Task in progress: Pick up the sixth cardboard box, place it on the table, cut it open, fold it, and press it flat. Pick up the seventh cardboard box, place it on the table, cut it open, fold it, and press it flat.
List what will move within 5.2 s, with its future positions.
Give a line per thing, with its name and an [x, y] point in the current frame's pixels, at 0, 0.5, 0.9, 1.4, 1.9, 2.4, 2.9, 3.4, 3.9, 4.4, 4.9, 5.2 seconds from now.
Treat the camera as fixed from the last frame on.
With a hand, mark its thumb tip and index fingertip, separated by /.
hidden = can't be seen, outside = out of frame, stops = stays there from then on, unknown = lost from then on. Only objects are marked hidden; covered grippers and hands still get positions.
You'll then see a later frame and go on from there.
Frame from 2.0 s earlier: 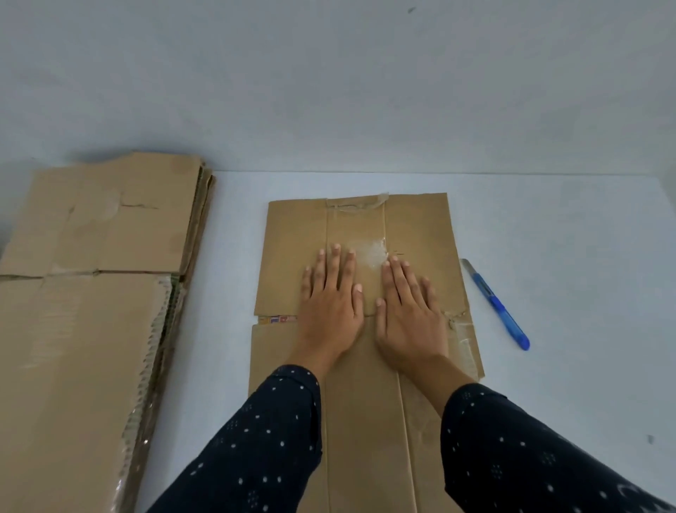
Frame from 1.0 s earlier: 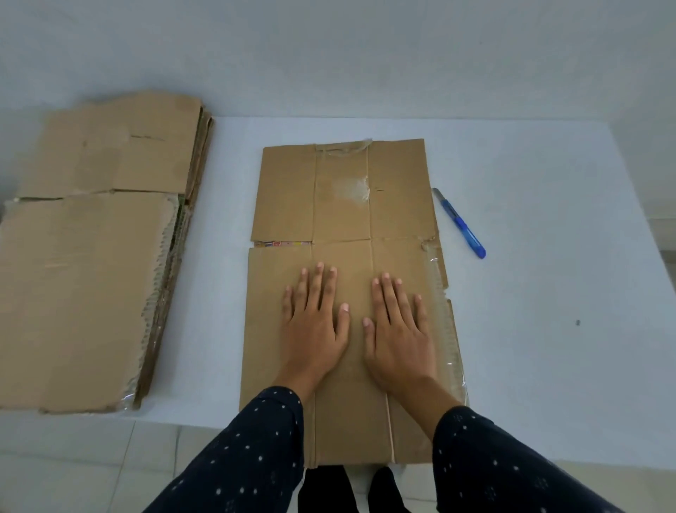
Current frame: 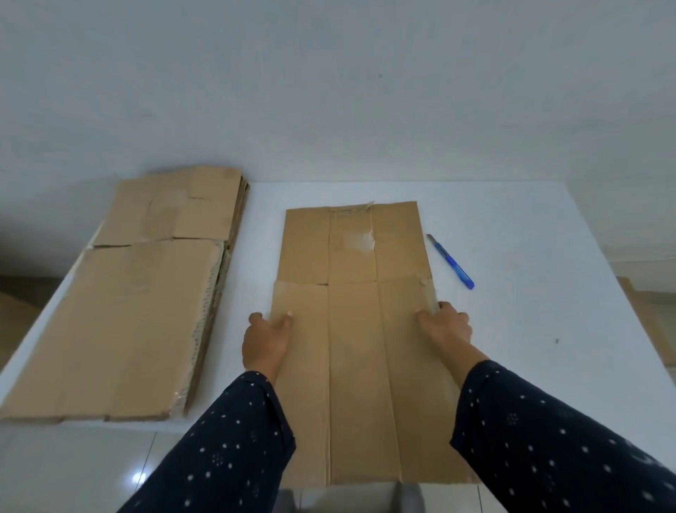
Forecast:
flattened brown cardboard box: [357, 328] [319, 319] [235, 264] [116, 209] [100, 247] [138, 286] [147, 277] stops
taped cardboard box with yellow print inside: hidden hidden hidden hidden hidden hidden hidden outside outside outside outside [672, 336]
left hand: [290, 315]/[262, 317] [254, 272]/[257, 280] [150, 212]/[158, 223] outside outside/[8, 195] [85, 279]/[75, 274] [120, 276]/[107, 255] [353, 300]/[348, 262] [663, 297]/[656, 260] outside [666, 322]/[650, 306] [621, 333]/[600, 320]
right hand: [420, 313]/[442, 306] [390, 300]/[393, 299] [315, 239]/[314, 239] [194, 172]/[208, 180] [185, 213]/[179, 220] [185, 274]/[225, 260] [192, 281]/[220, 251] [447, 324]/[462, 275] outside outside outside [647, 337]/[651, 326]

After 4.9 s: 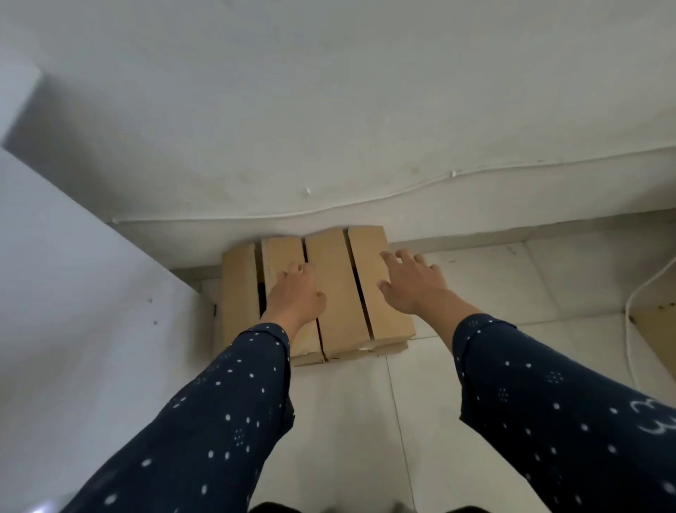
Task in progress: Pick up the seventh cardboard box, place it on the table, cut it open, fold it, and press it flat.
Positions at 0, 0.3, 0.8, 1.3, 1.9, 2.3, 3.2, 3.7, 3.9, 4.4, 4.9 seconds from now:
taped cardboard box with yellow print inside: [357, 291] [357, 295] [372, 298] [392, 225] hidden hidden hidden hidden hidden outside outside
left hand: [317, 291]/[311, 268] [342, 303]/[325, 287] [359, 302]/[323, 289] [370, 227]/[296, 202] unknown
right hand: [380, 280]/[385, 252] [370, 303]/[383, 285] [377, 307]/[416, 295] [409, 244]/[485, 223] unknown

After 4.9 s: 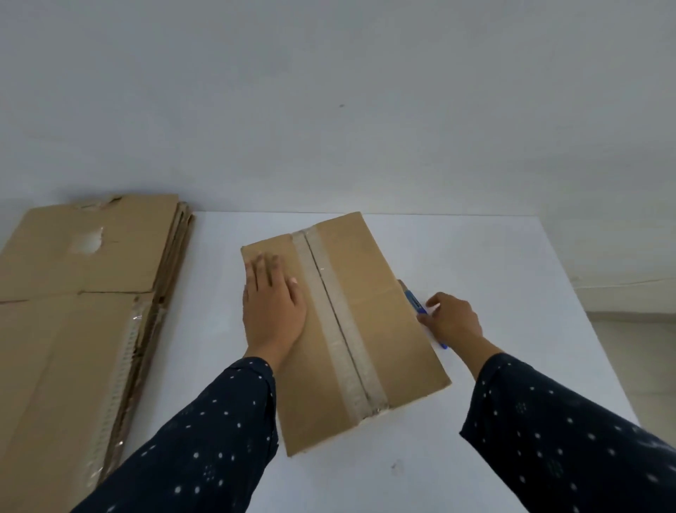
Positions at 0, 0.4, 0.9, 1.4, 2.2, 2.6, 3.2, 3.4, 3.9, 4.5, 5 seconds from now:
taped cardboard box with yellow print inside: [338, 323] [336, 323] [333, 323] [335, 324] [335, 328] [339, 332] [340, 333] [340, 331] [340, 334] [303, 337] [300, 319]
blue utility knife: [421, 311] [403, 229] [327, 247] [319, 280] [374, 410] [430, 455] [406, 461] [405, 458] [468, 444] [358, 379] [426, 288]
left hand: [288, 279]/[274, 257] [289, 279]/[273, 254] [289, 279]/[274, 255] [290, 280]/[275, 258] [315, 333]/[307, 301] [316, 331]/[308, 300] [313, 334]/[306, 304] [314, 335]/[306, 305] [315, 337]/[306, 307] [323, 285]/[292, 259] [375, 290]/[351, 258]
right hand: [419, 313]/[428, 307] [406, 236]/[406, 239] [344, 253]/[329, 250] [335, 285]/[331, 289] [398, 421]/[382, 407] [428, 450]/[409, 430] [411, 459]/[401, 448] [410, 452]/[398, 440] [459, 443]/[454, 436] [352, 392]/[356, 400] [426, 295]/[431, 307]

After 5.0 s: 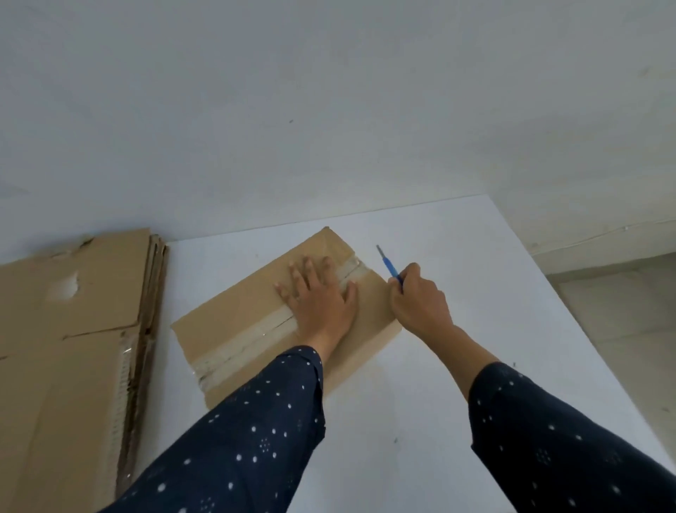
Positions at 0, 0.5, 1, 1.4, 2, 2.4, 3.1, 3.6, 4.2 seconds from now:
taped cardboard box with yellow print inside: [285, 323] [280, 321] [279, 323] [277, 324] [283, 321] [276, 316] [277, 330] [294, 333] [309, 344]
blue utility knife: [393, 271] [363, 280] [361, 279] [382, 303] hidden hidden [427, 309] stops
left hand: [349, 282]/[324, 258] [334, 284]/[324, 263] [332, 285]/[322, 265] [333, 283]/[323, 264] [243, 319]/[222, 309] [237, 314]/[202, 307] [260, 337]/[206, 311] [300, 342]/[235, 306] [281, 336]/[234, 305]
right hand: [395, 277]/[401, 287] [386, 275]/[377, 284] [388, 270]/[384, 285] [405, 288]/[397, 303] [364, 276]/[352, 266] [345, 360]/[332, 277] [262, 354]/[323, 300] [300, 359]/[330, 302] [348, 336]/[345, 291]

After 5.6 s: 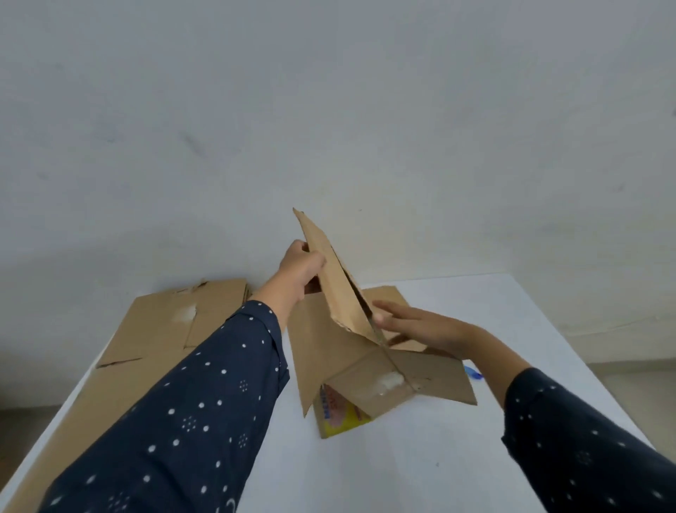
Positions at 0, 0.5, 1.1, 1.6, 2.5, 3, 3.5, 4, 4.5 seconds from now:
taped cardboard box with yellow print inside: [364, 344] [381, 336] [379, 328] [384, 328] [385, 324] [396, 365] [382, 400] [377, 404] [377, 405]
left hand: [319, 263]/[318, 253] [340, 294]/[317, 302] [325, 244]/[343, 259] [369, 282]/[358, 298] [345, 229]/[351, 268] [348, 274]/[340, 277] [331, 350]/[339, 343] [361, 371]/[353, 349] [362, 372]/[352, 353]
right hand: [373, 317]/[370, 303] [376, 302]/[391, 264] [382, 270]/[391, 241] [379, 285]/[384, 240] [394, 320]/[403, 289] [376, 281]/[385, 233] [418, 350]/[397, 317] [391, 372]/[391, 349] [391, 375]/[392, 350]

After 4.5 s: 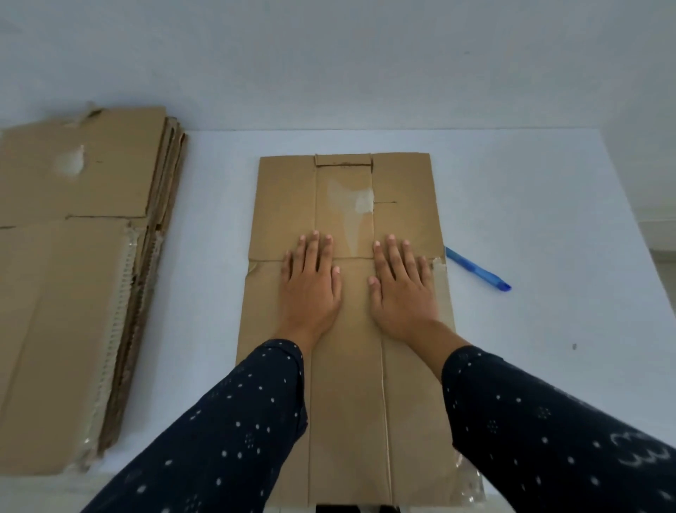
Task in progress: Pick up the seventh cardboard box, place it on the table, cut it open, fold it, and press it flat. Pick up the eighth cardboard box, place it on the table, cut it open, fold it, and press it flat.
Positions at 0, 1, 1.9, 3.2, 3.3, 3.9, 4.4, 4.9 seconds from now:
taped cardboard box with yellow print inside: [349, 312] [347, 313] [339, 322] [16, 276] [38, 281] [74, 280] [67, 263] [67, 263]
left hand: [333, 269]/[324, 239] [335, 364]/[323, 322] [245, 319]/[245, 320] outside outside outside [73, 292]/[87, 250] [466, 350]/[466, 287]
right hand: [375, 277]/[383, 241] [369, 388]/[384, 341] [424, 341]/[432, 308] [7, 248]/[43, 216] [36, 266]/[71, 233] [84, 283]/[132, 257] [145, 323]/[181, 269] [587, 425]/[624, 351]

